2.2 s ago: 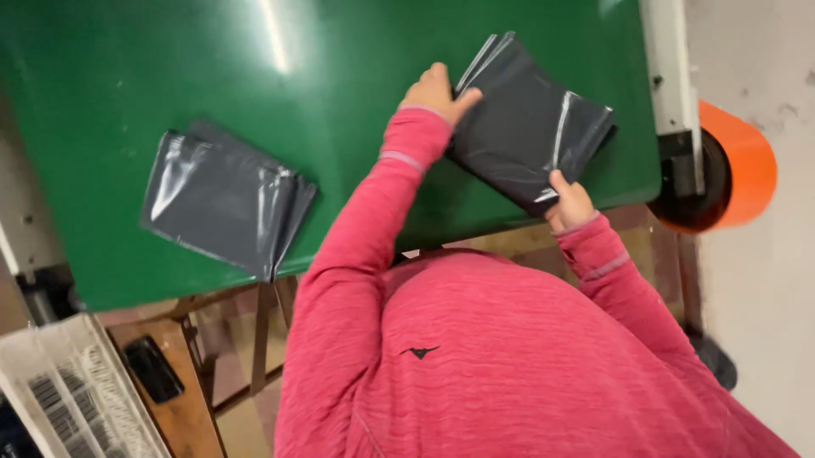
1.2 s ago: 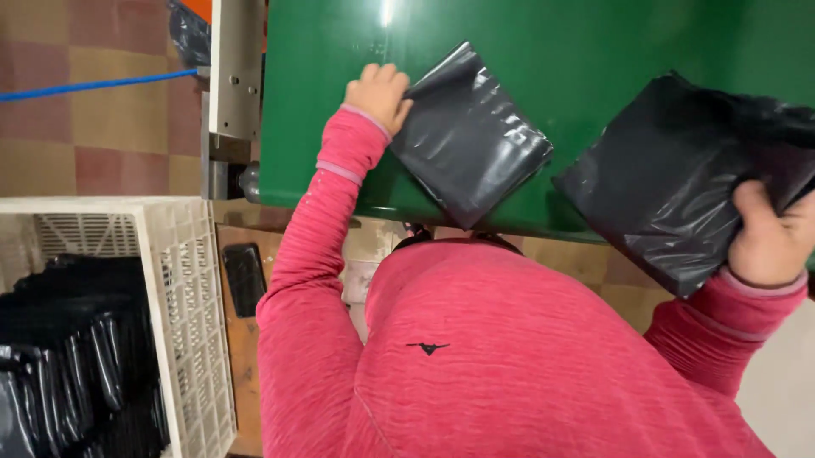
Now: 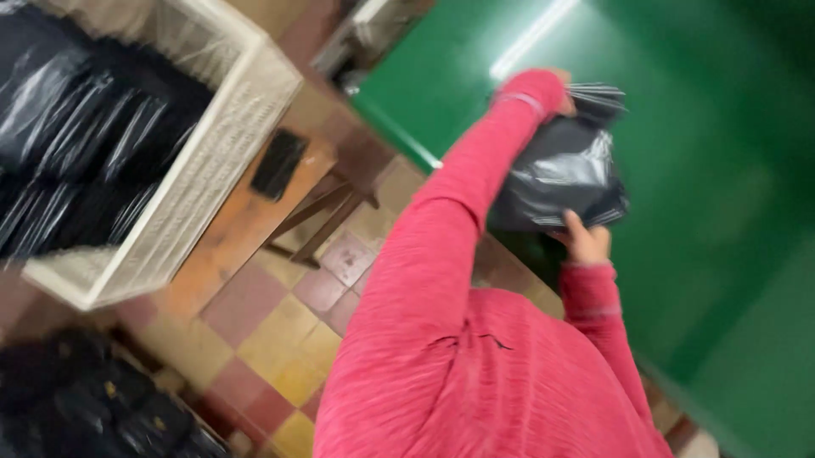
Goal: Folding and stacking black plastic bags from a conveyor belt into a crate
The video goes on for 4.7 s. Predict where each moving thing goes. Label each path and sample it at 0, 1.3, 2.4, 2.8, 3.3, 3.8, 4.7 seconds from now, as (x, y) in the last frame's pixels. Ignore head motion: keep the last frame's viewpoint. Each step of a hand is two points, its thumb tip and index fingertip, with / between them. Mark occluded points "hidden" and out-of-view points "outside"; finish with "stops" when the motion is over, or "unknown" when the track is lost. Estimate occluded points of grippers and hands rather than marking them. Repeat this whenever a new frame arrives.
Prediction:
black plastic bag bundle: (563, 165) outside outside outside outside hidden hidden
black plastic bag bundle: hidden hidden (676, 14) (676, 14) (676, 14) (556, 146) (583, 47)
black plastic bag bundle: hidden hidden hidden (742, 165) (742, 165) (698, 312) (694, 243)
left hand: (579, 114)/(564, 99) outside (371, 219)/(388, 215) (442, 212)/(451, 218) (419, 186)/(437, 202) (409, 187)/(420, 177) (431, 74)/(420, 72)
right hand: (563, 211)/(565, 216) (37, 54)/(40, 27) (512, 295)/(513, 289) (578, 344)/(576, 342) (591, 345)/(587, 339) (662, 383)/(657, 385) (594, 184)/(604, 190)

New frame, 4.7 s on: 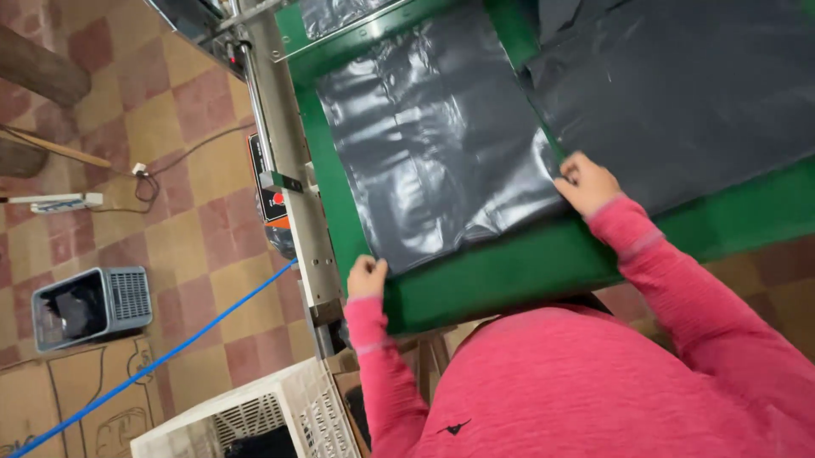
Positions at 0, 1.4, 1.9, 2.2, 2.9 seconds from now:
black plastic bag bundle: (433, 140) (454, 188) (502, 180) (475, 198) (502, 207)
left hand: (383, 257)/(377, 263) (323, 196)/(363, 187) (468, 171)/(447, 147) (439, 263)/(406, 222) (432, 229)/(427, 235)
right hand: (553, 179)/(564, 170) (543, 185)/(529, 189) (454, 181)/(451, 149) (501, 182)/(510, 147) (525, 241)/(521, 237)

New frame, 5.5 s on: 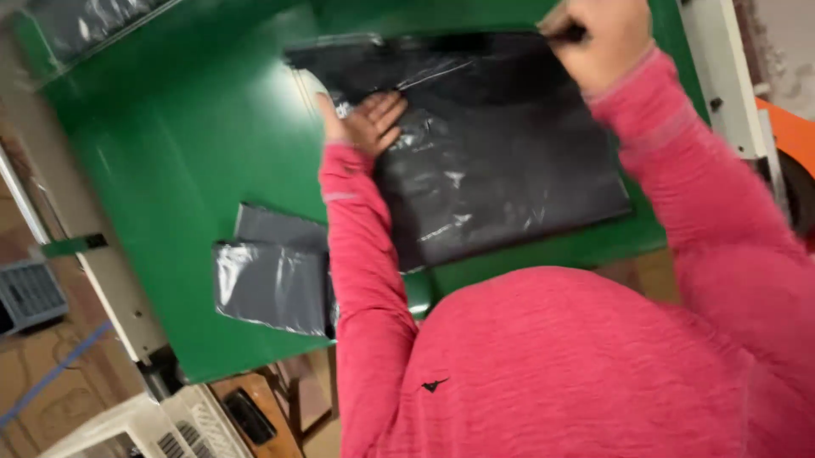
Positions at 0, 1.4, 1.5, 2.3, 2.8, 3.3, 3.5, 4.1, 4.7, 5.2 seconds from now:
black plastic bag bundle: (274, 277) (274, 277) (274, 277) (294, 266) (327, 239) hidden hidden hidden hidden hidden
black plastic bag bundle: (490, 146) (562, 180) (559, 182) (495, 218) (450, 280) (289, 255) (279, 262) (274, 268) (299, 307) outside
left hand: (315, 96)/(388, 90) (472, 144)/(497, 167) (493, 170)/(469, 181) (228, 273)/(221, 282) (261, 234)/(246, 231) (210, 231)/(240, 233) (230, 262)/(225, 262) (226, 278)/(224, 286) (270, 271)/(247, 261) outside
right hand: (558, 35)/(546, 32) (600, 224)/(584, 211) (599, 219)/(578, 214) (545, 205)/(566, 215) (468, 301)/(488, 236) (348, 237)/(351, 219) (342, 236)/(345, 220) (328, 236)/(327, 223) (302, 265)/(271, 228) outside

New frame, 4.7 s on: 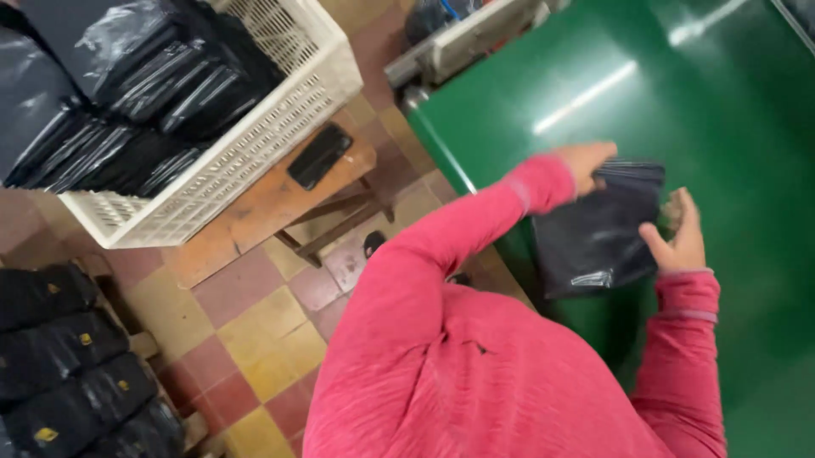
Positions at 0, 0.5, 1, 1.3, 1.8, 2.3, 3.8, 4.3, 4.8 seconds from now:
black plastic bag bundle: (599, 229) (184, 38) outside outside outside outside hidden hidden hidden
black plastic bag bundle: hidden hidden hidden hidden (675, 160) (675, 160) (665, 100) (630, 145) (634, 147)
left hand: (606, 185)/(614, 161) (178, 198)/(149, 183) (222, 192)/(218, 185) (320, 179)/(320, 173) (447, 229)/(448, 230) (459, 186)/(470, 205) (526, 78)/(518, 70) (514, 128)/(505, 106) (629, 184)/(640, 163)
right hand: (643, 224)/(681, 190) (253, 16)/outside (188, 24)/outside (392, 234)/(391, 233) (557, 367)/(559, 368) (597, 393)/(591, 386) (653, 228)/(656, 235) (666, 246)/(684, 251) (724, 155)/(753, 151)

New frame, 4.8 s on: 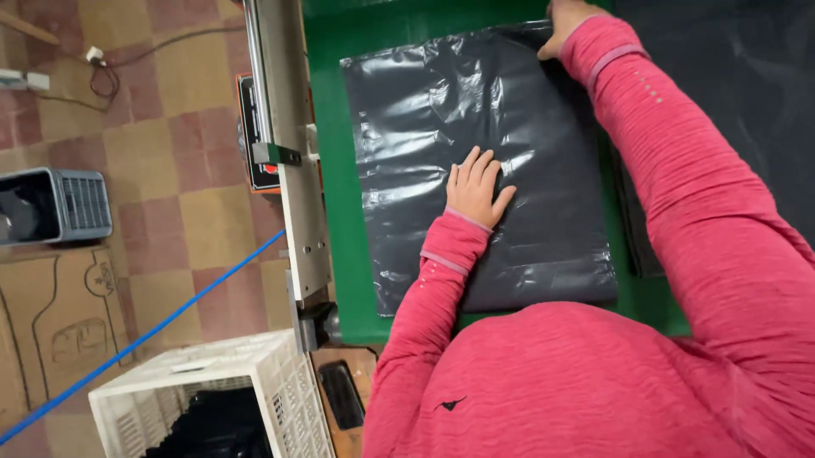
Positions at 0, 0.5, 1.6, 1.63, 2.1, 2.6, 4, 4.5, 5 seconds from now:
black plastic bag bundle: (478, 172) (481, 185) (491, 243) (487, 243) (498, 242) (511, 240) (499, 258) stops
black plastic bag bundle: (732, 89) (732, 89) (732, 89) (732, 89) (732, 89) (732, 89) (722, 142) (713, 155) (704, 166)
left hand: (512, 187)/(497, 164) (374, 143)/(425, 137) (433, 306)/(414, 261) (426, 310)/(414, 274) (427, 315)/(424, 312) (430, 235)/(424, 236) (707, 71)/(677, 47) (709, 99)/(699, 67) (628, 75)/(660, 87)

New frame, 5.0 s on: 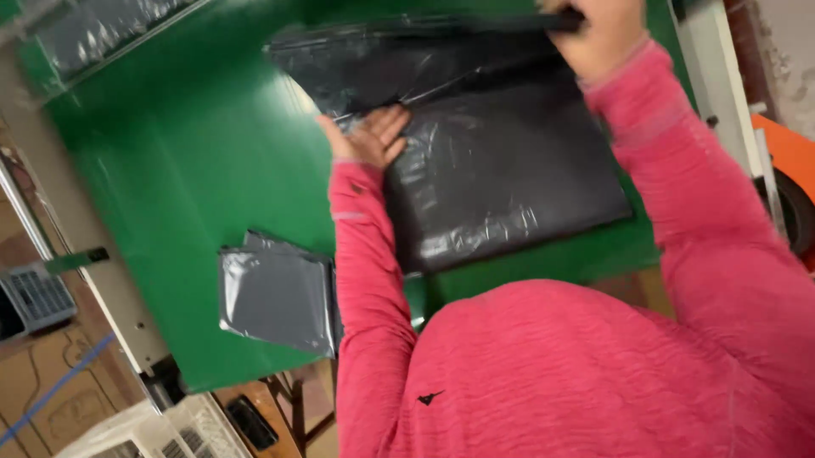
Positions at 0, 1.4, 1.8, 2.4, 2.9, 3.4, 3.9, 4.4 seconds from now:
black plastic bag bundle: (278, 293) (278, 293) (278, 293) (308, 270) hidden hidden hidden hidden
black plastic bag bundle: (490, 146) (556, 206) (553, 231) (415, 329) (272, 307) (271, 310) (272, 363) outside
left hand: (325, 114)/(382, 105) (477, 156)/(472, 165) (511, 181)/(507, 176) (232, 289)/(225, 289) (246, 246)/(250, 242) (245, 274)/(241, 266) (256, 300)/(246, 283) outside

